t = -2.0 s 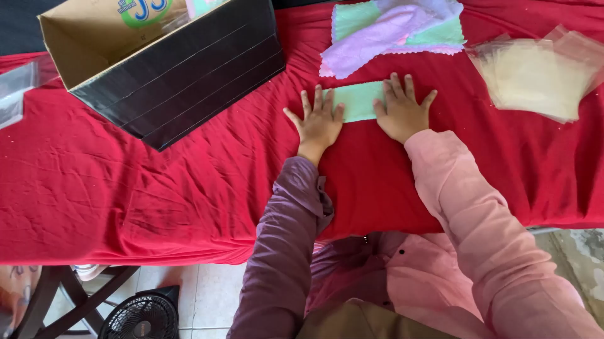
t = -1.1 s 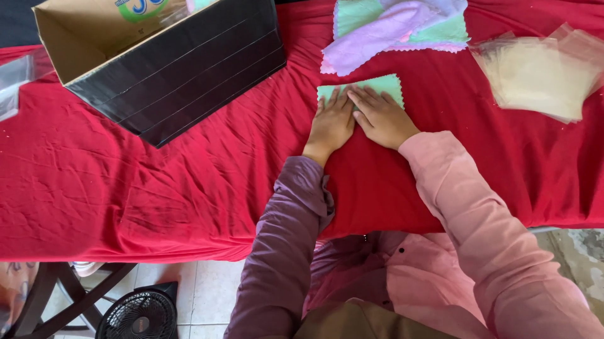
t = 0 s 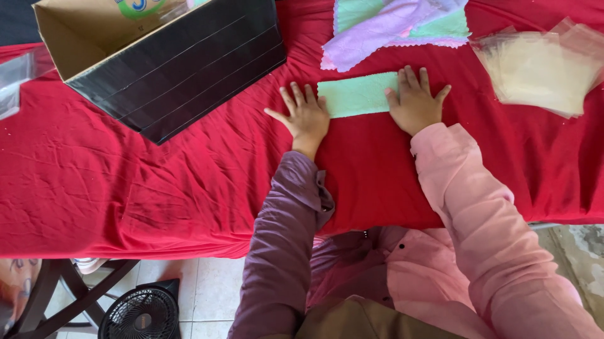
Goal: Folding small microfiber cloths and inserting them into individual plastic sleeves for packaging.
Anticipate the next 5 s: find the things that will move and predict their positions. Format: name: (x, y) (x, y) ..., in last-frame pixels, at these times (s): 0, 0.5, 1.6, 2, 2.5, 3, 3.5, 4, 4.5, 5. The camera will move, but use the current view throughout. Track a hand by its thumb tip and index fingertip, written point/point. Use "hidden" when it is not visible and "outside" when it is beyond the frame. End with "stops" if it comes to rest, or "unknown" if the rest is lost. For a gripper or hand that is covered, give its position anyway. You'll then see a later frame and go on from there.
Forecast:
mint green microfiber cloth: (359, 95) (360, 94) (367, 86) (373, 88) (369, 87) (369, 91) (371, 93) (370, 95) (362, 106) (364, 105)
left hand: (321, 97)/(308, 86) (337, 101)/(319, 107) (360, 99)/(357, 93) (377, 101)/(370, 83) (376, 107)/(372, 85) (378, 110)/(366, 83) (347, 105)/(353, 84) (351, 77)/(345, 71) (348, 91)/(343, 90) (354, 95)/(348, 88)
right hand: (389, 90)/(401, 72) (384, 84)/(401, 58) (373, 93)/(376, 80) (390, 81)/(395, 71) (367, 92)/(365, 62) (373, 92)/(373, 78) (386, 103)/(378, 71) (377, 91)/(387, 62) (379, 93)/(377, 84) (383, 87)/(383, 81)

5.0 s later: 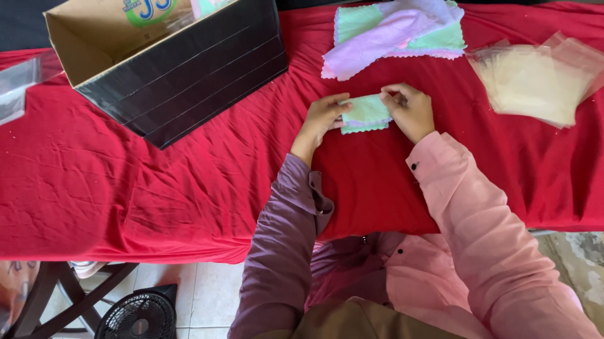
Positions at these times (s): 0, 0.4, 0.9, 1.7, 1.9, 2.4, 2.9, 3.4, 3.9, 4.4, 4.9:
mint green microfiber cloth: (364, 112) (362, 113) (365, 110) (368, 112) (367, 113) (362, 113) (360, 114) (367, 113) (398, 119) (420, 87) (385, 111)
clear plastic sleeve: hidden hidden hidden (518, 78) (512, 69) (387, 61) (349, 74) (349, 87) (347, 99) (340, 93) (338, 71)
left hand: (355, 103)/(348, 95) (351, 112)/(345, 97) (367, 119)/(362, 98) (359, 94)/(357, 87) (355, 93)/(354, 89) (349, 84)/(325, 62) (336, 80)/(334, 76) (346, 121)/(341, 101) (346, 103)/(315, 90) (336, 96)/(295, 69) (337, 82)/(334, 75)
right hand: (383, 95)/(383, 89) (383, 103)/(379, 96) (369, 111)/(358, 90) (497, 80)/(498, 81) (496, 75)/(500, 82) (385, 94)/(382, 65) (371, 108)/(362, 89) (372, 111)/(373, 81) (400, 106)/(407, 84) (429, 77)/(423, 71) (379, 107)/(377, 93)

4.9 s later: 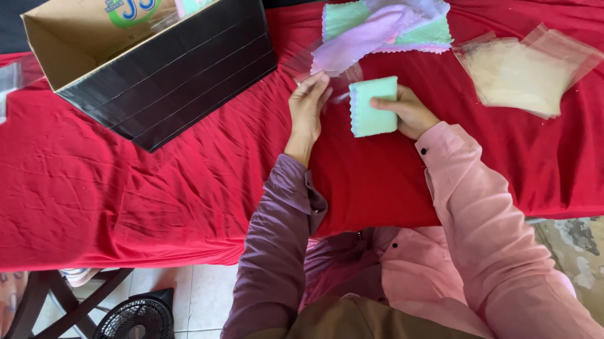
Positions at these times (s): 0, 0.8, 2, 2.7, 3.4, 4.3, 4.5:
mint green microfiber cloth: (374, 106) (376, 98) (393, 81) (390, 79) (381, 89) (372, 87) (358, 76)
clear plastic sleeve: (326, 68) (325, 54) (343, 63) (338, 64) (336, 59) (329, 63) (309, 59)
left hand: (326, 78)/(322, 72) (343, 81)/(335, 68) (361, 94)/(358, 69) (370, 93)/(354, 61) (365, 94)/(362, 66) (357, 90)/(357, 74) (345, 83)/(337, 58)
right hand: (368, 102)/(366, 89) (366, 91)/(371, 78) (374, 82)/(424, 39) (387, 72)/(400, 65) (390, 72)/(377, 66) (378, 84)/(373, 74) (371, 87)/(367, 78)

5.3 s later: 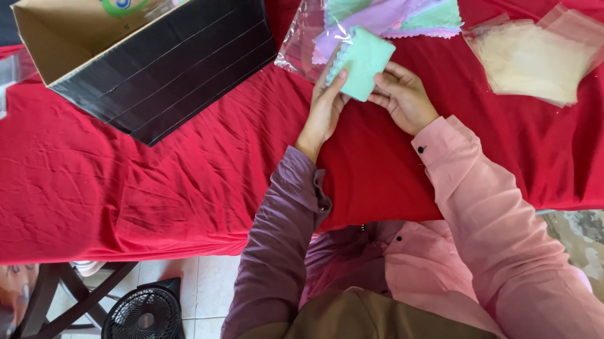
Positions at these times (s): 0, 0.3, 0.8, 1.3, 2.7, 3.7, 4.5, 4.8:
mint green microfiber cloth: (361, 63) (360, 62) (356, 64) (355, 64) (361, 53) (369, 73) stops
clear plastic sleeve: (323, 43) (327, 45) (328, 49) (341, 55) (360, 55) (367, 69) stops
left hand: (346, 72)/(340, 46) (357, 76)/(358, 65) (349, 72)/(351, 61) (366, 81)/(362, 66) (361, 79)/(358, 63) (363, 79)/(353, 59) (348, 70)/(349, 63) (361, 79)/(345, 46)
right hand: (376, 76)/(371, 60) (377, 76)/(371, 61) (375, 77)/(368, 60) (375, 78)/(369, 60) (378, 70)/(376, 70) (382, 72)/(385, 66) (375, 76)/(384, 51) (379, 71)/(382, 69)

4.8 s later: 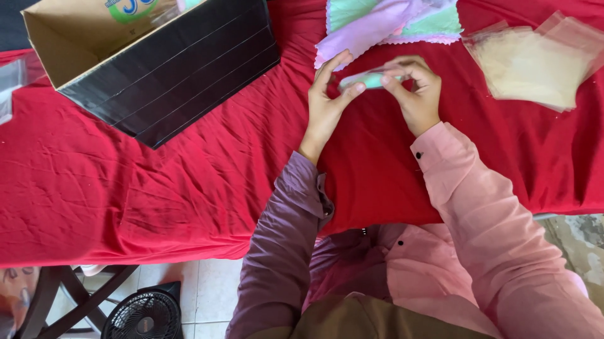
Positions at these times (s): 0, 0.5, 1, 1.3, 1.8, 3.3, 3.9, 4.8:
mint green microfiber cloth: (369, 80) (368, 84) (370, 89) (372, 82) (380, 63) hidden outside outside
clear plastic sleeve: (370, 77) (372, 75) (372, 79) (374, 75) (377, 53) hidden outside outside
pink and lilac microfiber cloth: (367, 28) (367, 28) (367, 28) (367, 28) (367, 28) (367, 28) (369, 23) (336, 109)
left hand: (364, 85)/(347, 53) (356, 79)/(355, 75) (363, 84)/(342, 54) (368, 91)/(354, 57) (366, 89)/(349, 51) outside (353, 73)/(342, 44) (341, 41)/(343, 26)
right hand: (381, 77)/(384, 75) (381, 80)/(381, 68) (401, 64)/(391, 74) (395, 66)/(395, 91) (368, 81)/(378, 58) (396, 68)/(384, 63) (410, 60)/(400, 54) (341, 83)/(361, 47)

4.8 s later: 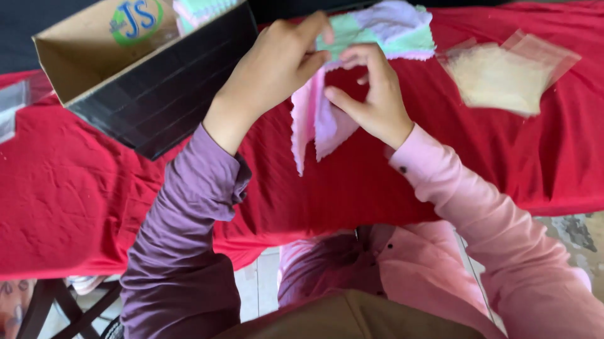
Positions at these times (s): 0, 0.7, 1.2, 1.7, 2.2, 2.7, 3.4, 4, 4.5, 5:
pink and lilac microfiber cloth: (319, 111) (323, 101) (346, 116) (341, 117) (335, 122) (345, 117) (351, 113) stops
left hand: (325, 55)/(325, 42) (267, 85)/(261, 79) (298, 93)/(299, 91) (334, 121)/(334, 101) (297, 124)/(276, 108) (313, 113)/(305, 94) (328, 107)/(329, 94) (337, 110)/(326, 97) (338, 110)/(326, 93) (319, 107)/(326, 89)
right hand: (326, 92)/(343, 60) (403, 87)/(399, 80) (389, 74)/(387, 66) (338, 115)/(340, 99) (364, 103)/(377, 84) (335, 128)/(330, 103) (329, 122)/(338, 93) (340, 120)/(346, 96) (340, 126)/(346, 102) (334, 132)/(331, 130)

